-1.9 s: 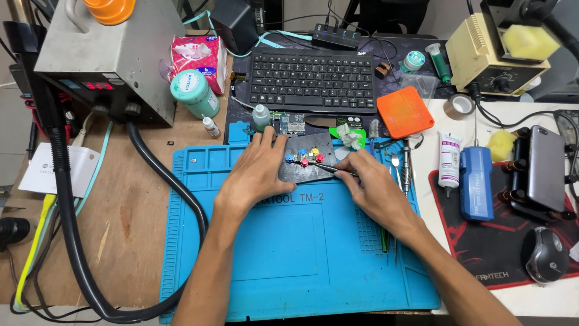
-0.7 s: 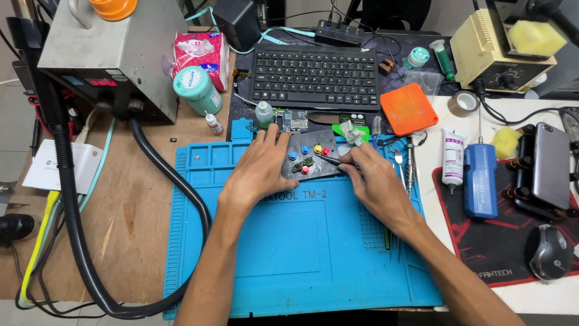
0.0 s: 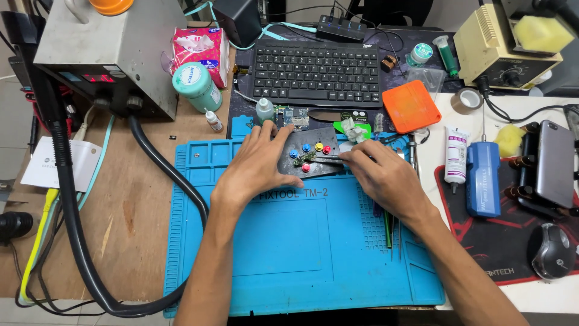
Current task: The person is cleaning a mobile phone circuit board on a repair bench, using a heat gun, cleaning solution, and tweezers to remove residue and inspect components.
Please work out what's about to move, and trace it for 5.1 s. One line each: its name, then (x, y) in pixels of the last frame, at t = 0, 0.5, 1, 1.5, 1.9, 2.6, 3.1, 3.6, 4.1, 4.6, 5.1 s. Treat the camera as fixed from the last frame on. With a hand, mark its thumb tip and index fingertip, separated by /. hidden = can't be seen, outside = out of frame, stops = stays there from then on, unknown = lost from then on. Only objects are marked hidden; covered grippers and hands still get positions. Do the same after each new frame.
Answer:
metal tweezers: (342, 159) (357, 152) (356, 156) (355, 158) (355, 188) stops
small narrow green circuit board: (304, 158) (321, 129) (317, 135) (313, 137) (319, 143) (334, 147) (346, 153) (348, 154) (350, 154) (343, 152) (344, 152)
crumpled white tissue: (353, 131) (353, 131) (353, 131) (353, 131) (353, 131) (344, 150) (358, 158) (357, 167) (349, 159) (350, 157) (353, 155)
left hand: (298, 187)/(289, 129) (320, 160)/(315, 118) (320, 154)/(317, 121) (309, 151)/(311, 120) (316, 158)/(324, 129) (334, 161)/(341, 131) (350, 167)/(359, 132) (354, 171)/(358, 133) (348, 168)/(359, 141) (344, 165)/(349, 132) (346, 166)/(355, 133)
right hand: (350, 160)/(345, 158) (359, 157)/(354, 150) (356, 161)/(351, 156) (350, 167)/(352, 152) (348, 156)/(353, 142) (343, 153)/(342, 141) (355, 148)/(352, 152) (353, 157)/(341, 149) (342, 163)/(340, 163) (357, 147)/(330, 146) (348, 155)/(344, 156)

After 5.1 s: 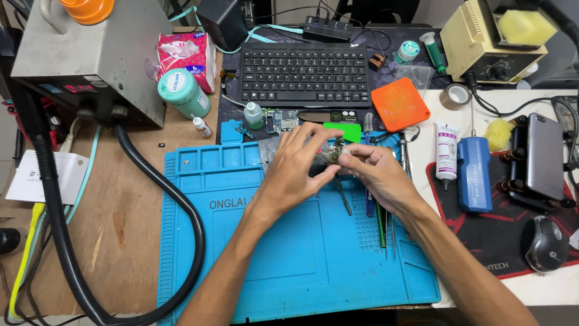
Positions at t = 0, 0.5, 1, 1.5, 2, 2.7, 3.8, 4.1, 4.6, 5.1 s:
crumpled white tissue: (342, 156) (339, 152) (339, 158) (337, 160) (335, 154) (337, 161) (340, 161) (355, 142) (333, 140) (352, 137)
left hand: (335, 167)/(342, 133) (328, 158)/(332, 127) (332, 163)/(345, 136) (332, 165)/(342, 135) (340, 172)/(341, 132) (331, 152)/(332, 146) (332, 150)/(330, 140) (321, 141)/(320, 134) (325, 150)/(328, 146) (328, 150)/(327, 142)
right hand: (337, 156)/(333, 157) (348, 148)/(329, 140) (336, 158)/(332, 146) (336, 162)/(335, 142) (339, 152)/(336, 150) (336, 162)/(336, 151) (343, 150)/(339, 152) (361, 130)/(352, 132) (339, 156)/(332, 146) (363, 129)/(355, 123)

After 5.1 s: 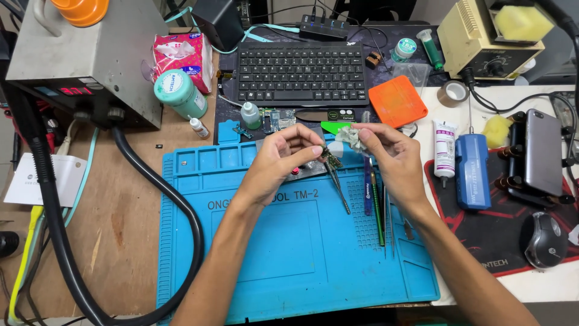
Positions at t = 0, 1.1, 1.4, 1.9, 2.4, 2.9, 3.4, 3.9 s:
small narrow green circuit board: (330, 158) (345, 154) (345, 154) (337, 150) (335, 148) (337, 156) (334, 158) (326, 147)
crumpled white tissue: (349, 138) (345, 140) (345, 140) (343, 142) (342, 144) (345, 155) (342, 161) (341, 147)
left hand: (325, 150)/(324, 143) (317, 156)/(319, 116) (315, 159)/(319, 119) (337, 161)/(333, 163) (328, 153)/(329, 150) (331, 156)/(334, 151) (331, 153)/(331, 149) (314, 140)/(318, 137)
right hand: (360, 129)/(352, 123) (345, 141)/(348, 129) (345, 141)/(347, 131) (342, 148)/(344, 135) (344, 148)/(343, 136) (342, 155)/(335, 151) (330, 165)/(327, 160) (354, 144)/(345, 142)

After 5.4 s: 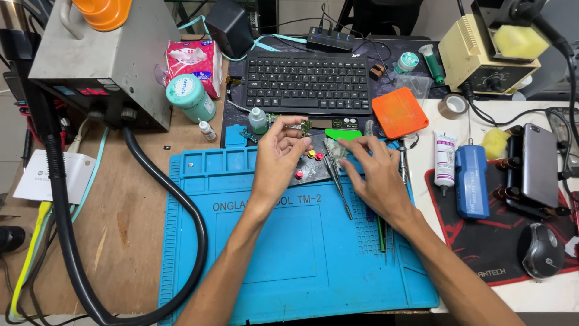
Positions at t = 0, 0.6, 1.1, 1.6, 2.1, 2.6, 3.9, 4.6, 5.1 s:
small narrow green circuit board: (298, 127) (339, 151) (340, 155) (340, 156) (342, 142) (347, 155) (347, 155) (349, 165) (354, 155)
crumpled white tissue: (337, 149) (352, 143) (353, 148) (353, 155) (358, 141) (359, 151) (352, 152) (352, 150) (354, 146)
left hand: (307, 140)/(304, 118) (334, 161)/(345, 137) (338, 165)/(348, 132) (339, 170)/(350, 137) (333, 151)/(335, 137) (347, 165)/(355, 149) (331, 147)/(341, 134) (339, 151)/(348, 138) (347, 158)/(359, 136)
right hand: (343, 159)/(339, 142) (347, 151)/(343, 143) (346, 157)/(353, 149) (346, 163)/(350, 163) (367, 142)/(353, 155) (348, 152)/(348, 163) (356, 151)/(352, 160) (365, 168)/(356, 173) (367, 153)/(360, 163)

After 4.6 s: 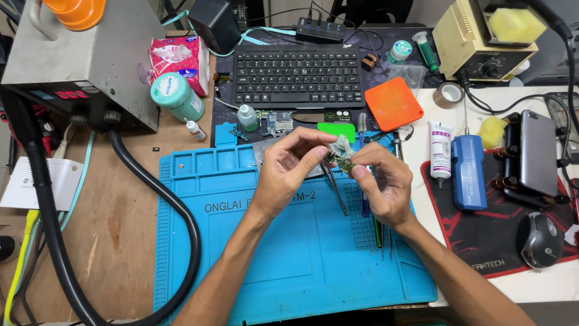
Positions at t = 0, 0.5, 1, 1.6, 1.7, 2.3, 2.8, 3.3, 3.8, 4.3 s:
small narrow green circuit board: (340, 162) (345, 152) (333, 159) (346, 181) (346, 183) (347, 185) (347, 185) (340, 169) (343, 183) (340, 181)
left hand: (329, 149)/(337, 135) (337, 156)/(349, 133) (328, 167)/(332, 148) (340, 193)/(342, 172) (341, 195)/(341, 174) (340, 198)/(339, 178) (340, 197)/(340, 179) (335, 181)/(335, 164) (340, 193)/(343, 175) (336, 193)/(337, 174)
right hand: (357, 164)/(349, 170) (359, 149)/(352, 160) (350, 160)/(344, 154) (369, 178)/(357, 179) (368, 179)/(357, 180) (370, 181)/(357, 181) (370, 182)/(358, 183) (368, 161)/(350, 151) (335, 159)/(330, 163) (333, 160)/(325, 164)

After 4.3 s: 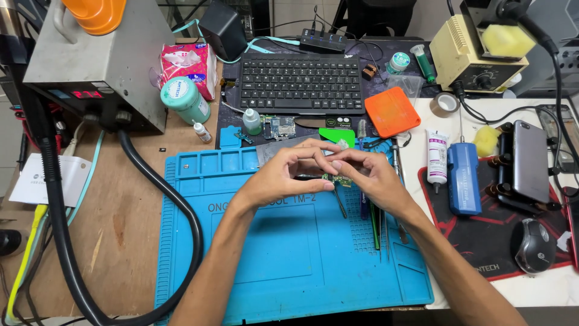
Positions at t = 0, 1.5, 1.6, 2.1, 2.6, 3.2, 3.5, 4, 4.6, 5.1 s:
small narrow green circuit board: (338, 180) (326, 155) (327, 155) (326, 152) (306, 142) (258, 127) (262, 121) stops
large dark phone motherboard: (280, 126) (280, 126) (280, 126) (280, 126) (280, 126) (280, 126) (280, 126) (274, 131) (277, 126) (323, 134)
small translucent dropper bottle: (252, 121) (252, 121) (252, 121) (252, 121) (252, 121) (252, 121) (252, 121) (252, 121) (240, 110) (241, 113)
left hand: (334, 191)/(336, 174) (321, 157)/(323, 152) (318, 158)/(323, 150) (309, 138)/(310, 139) (258, 126)/(241, 107) (234, 120)/(225, 104) (229, 120)/(219, 99) (228, 121)/(213, 98) (241, 115)/(233, 94) (302, 136)/(301, 119)
right hand: (332, 161)/(324, 165) (333, 156)/(328, 150) (331, 157)/(328, 149) (332, 155)/(326, 149) (308, 147)/(302, 144) (263, 134)/(258, 130) (273, 122)/(268, 120) (284, 139)/(286, 121) (284, 126)/(285, 118) (333, 151)/(327, 150)

